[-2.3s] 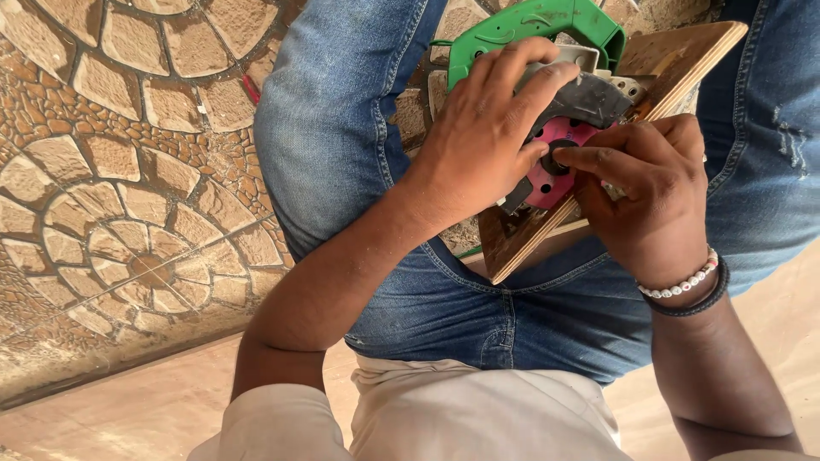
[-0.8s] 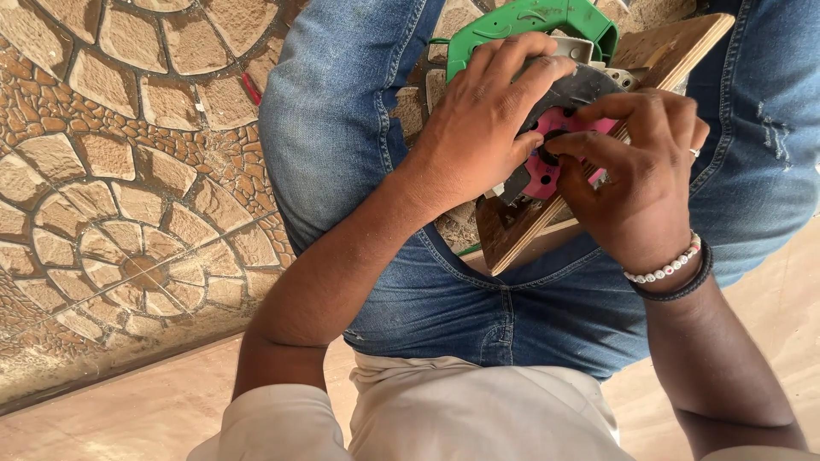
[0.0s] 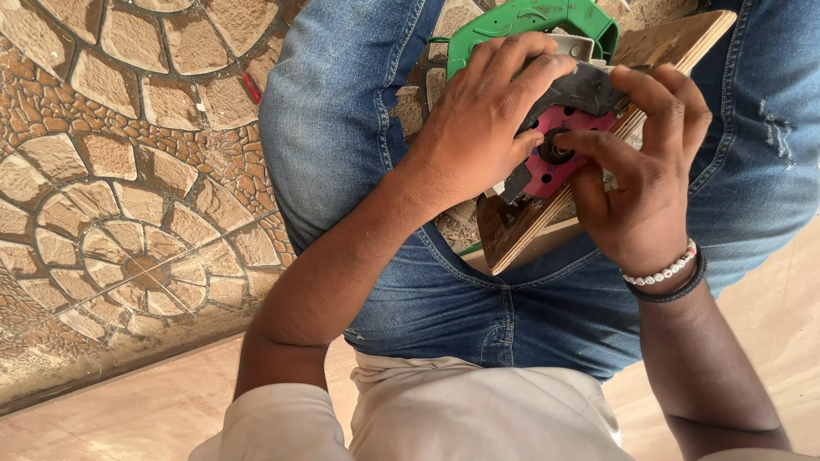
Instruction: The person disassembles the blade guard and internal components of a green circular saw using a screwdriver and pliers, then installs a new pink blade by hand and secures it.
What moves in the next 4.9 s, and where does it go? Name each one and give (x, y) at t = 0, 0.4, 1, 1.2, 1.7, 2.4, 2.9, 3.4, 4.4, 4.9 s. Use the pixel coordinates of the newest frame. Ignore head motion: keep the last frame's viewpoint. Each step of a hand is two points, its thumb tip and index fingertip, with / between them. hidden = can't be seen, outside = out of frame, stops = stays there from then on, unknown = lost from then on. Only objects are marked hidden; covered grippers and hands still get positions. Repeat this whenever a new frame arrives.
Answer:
right hand: (592, 167)/(568, 151) (590, 166)/(562, 148) (571, 161)/(586, 155) (573, 164)/(586, 163) (574, 166)/(577, 157) (558, 160)/(577, 150) (553, 163)/(584, 158) (572, 161)/(556, 145) (558, 163)/(568, 145) (569, 168)/(562, 149)

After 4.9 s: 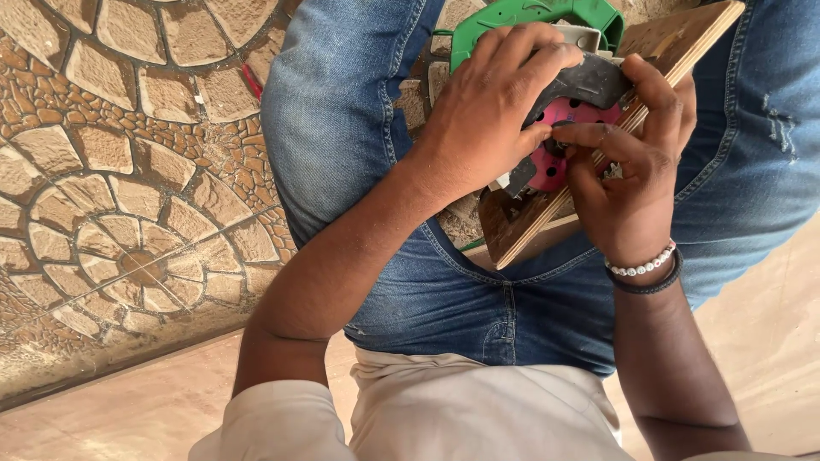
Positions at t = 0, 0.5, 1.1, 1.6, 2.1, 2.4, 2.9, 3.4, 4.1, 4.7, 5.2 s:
green circular saw with pink blade and plywood base: (568, 90) (569, 89) (569, 90) (570, 91) (585, 98) (586, 91) (600, 102) (590, 101) (568, 97) (559, 95) (559, 94)
yellow screwdriver with green handle: hidden hidden hidden hidden hidden outside outside outside (785, 152) (740, 155) (734, 142)
left hand: (551, 127)/(575, 50) (551, 127)/(576, 50) (550, 125)/(576, 52) (551, 126)/(577, 53) (550, 137)/(590, 60) (555, 136)/(599, 55) (567, 139)/(596, 65) (562, 134)/(581, 71) (554, 125)/(559, 65) (545, 130)/(552, 66) (542, 136)/(555, 61)
right hand: (574, 160)/(568, 141) (572, 156)/(580, 130) (561, 155)/(579, 147) (558, 156)/(578, 148) (574, 153)/(590, 146) (570, 153)/(594, 143) (628, 162)/(649, 145) (807, 170)/(791, 188) outside outside/(806, 169) outside/(787, 156)

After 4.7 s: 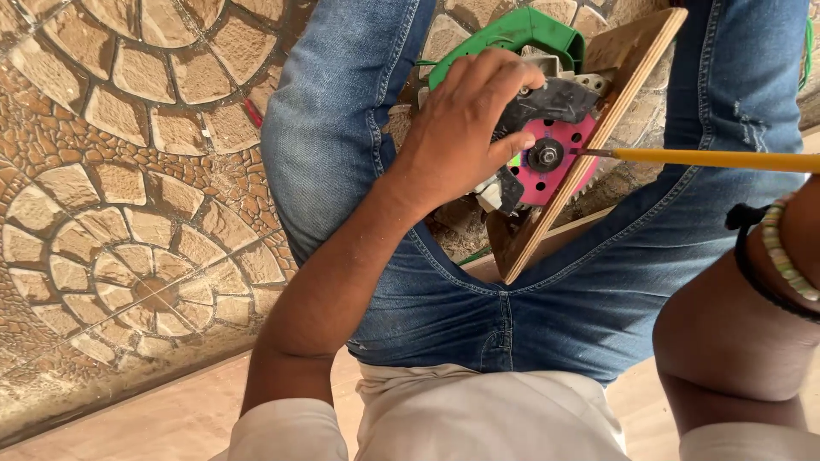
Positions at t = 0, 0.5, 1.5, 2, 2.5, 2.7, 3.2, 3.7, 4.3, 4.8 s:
green circular saw with pink blade and plywood base: (545, 109) (544, 108) (544, 115) (529, 120) stops
yellow screwdriver with green handle: (730, 159) (715, 146) (690, 91) (692, 72) (694, 53) stops
red-handled pliers: (252, 113) (252, 113) (252, 113) (282, 131) (301, 143) (290, 147) (139, 198) (464, 312) (641, 278) (608, 242)
left hand: (535, 143)/(536, 82) (532, 148)/(538, 77) (534, 151)/(535, 84) (238, 111)/(211, 89) (312, 165)/(295, 157) (296, 168)/(294, 165) (141, 217)/(142, 236) (290, 390)/(387, 419) (701, 188)/(783, 173) (684, 102)/(762, 70)
right hand: outside/(798, 170) outside/(775, 158) (784, 92)/(715, 68) unknown

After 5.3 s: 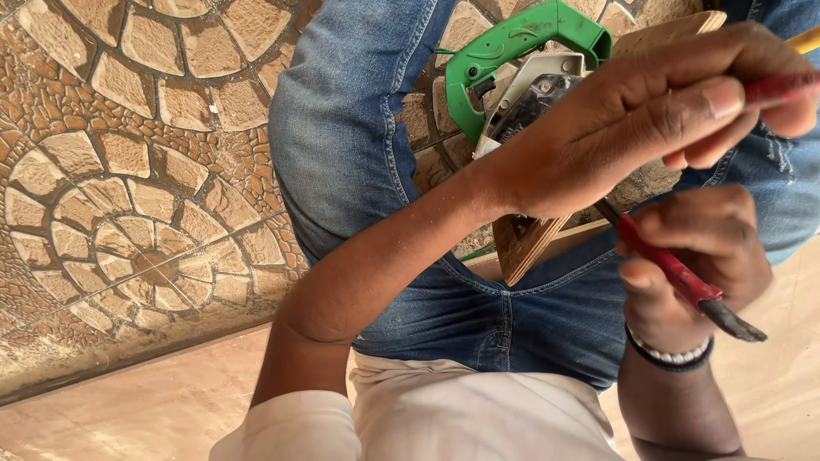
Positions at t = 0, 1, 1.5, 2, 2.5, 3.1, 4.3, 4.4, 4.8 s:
green circular saw with pink blade and plywood base: (538, 90) (538, 90) (538, 90) (538, 90) (538, 90) (538, 90) (547, 87) (545, 83) (544, 71)
red-handled pliers: (628, 228) (626, 227) (616, 209) (610, 198) (622, 190) (641, 196) (629, 188) (631, 183) (641, 164)
left hand: (719, 117)/(798, 87) (697, 305)/(706, 102) (685, 303)/(654, 101) (675, 283)/(648, 81) (661, 260)/(639, 60) (528, 85)/(481, 25) (522, 50)/(483, 24) (521, 51)/(482, 22) (514, 48)/(484, 27)
right hand: (623, 272)/(653, 232) (606, 176)/(644, 127) (570, 178)/(619, 115) (663, 392)/(793, 180) (694, 356)/(740, 42) (684, 352)/(709, 77) (682, 266)/(578, 131) (675, 265)/(575, 137) (696, 232)/(575, 126)

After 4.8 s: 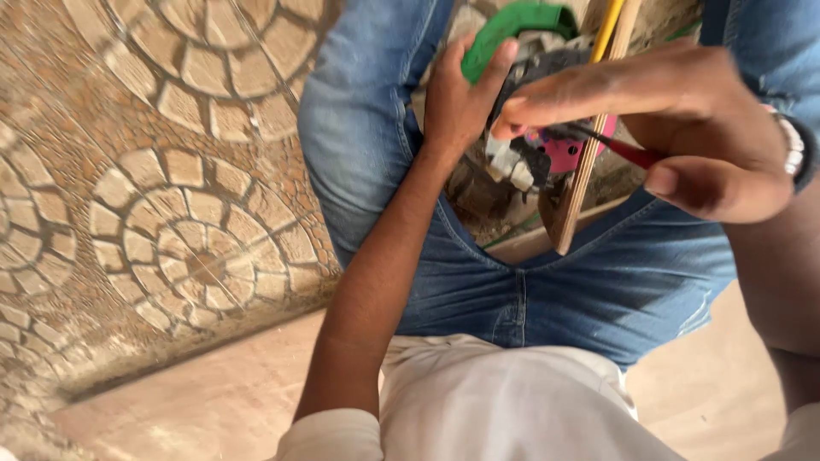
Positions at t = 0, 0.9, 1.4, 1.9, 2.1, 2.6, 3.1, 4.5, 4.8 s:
green circular saw with pink blade and plywood base: (538, 77) (545, 97) stops
red-handled pliers: (602, 138) (570, 133) (620, 182) (652, 177) (624, 184) (593, 192) (585, 202) (613, 202) (615, 194)
left hand: (509, 59)/(483, 44) (501, 91)/(508, 31) (632, 102)/(660, 53) (697, 150)/(742, 116) (685, 144)/(741, 118) (661, 148)/(725, 126) (667, 136)/(720, 122) (655, 244)/(691, 106) (648, 218)/(682, 85)
right hand: (637, 183)/(538, 109) (812, 155)/(729, 151) (805, 270)/(776, 229) (711, 235)/outside (675, 245)/outside (661, 268)/(702, 224) (637, 281)/(755, 235) (628, 299)/(800, 127) (633, 253)/(798, 76)

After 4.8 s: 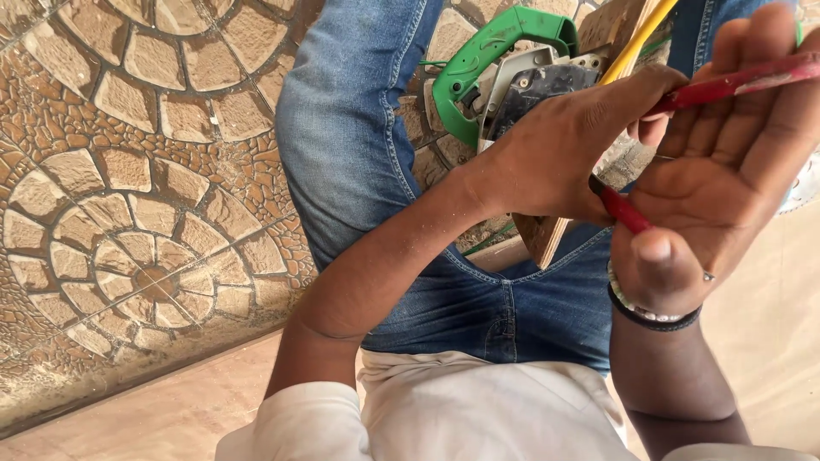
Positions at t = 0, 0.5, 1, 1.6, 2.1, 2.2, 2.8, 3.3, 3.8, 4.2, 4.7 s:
green circular saw with pink blade and plywood base: (538, 87) (538, 87) (557, 102) (558, 111) (551, 108) (550, 106) (537, 116) (541, 109) (556, 112) (564, 113) (554, 113)
red-handled pliers: (615, 186) (607, 152) (598, 151) (617, 168) (597, 158) (597, 157) (581, 157) (618, 190) (657, 155) (675, 159) (634, 164)
left hand: (638, 211)/(680, 78) (554, 37)/(529, 4) (577, 60)/(555, 55) (580, 69)/(551, 57) (580, 64)/(552, 57) (581, 63)/(551, 61) (591, 55)/(535, 93) (591, 44)/(532, 82) (592, 45)/(537, 78) (595, 49)/(538, 84) (590, 50)/(538, 86)
right hand: (650, 244)/(799, 68) (665, 237)/(805, 65) (622, 251)/(734, 93) (652, 259)/(682, 88) (616, 267)/(664, 71) (628, 269)/(685, 69) (605, 286)/(658, 142) (624, 285)/(604, 146) (741, 273)/(776, 98) (800, 274)/outside (689, 282)/outside

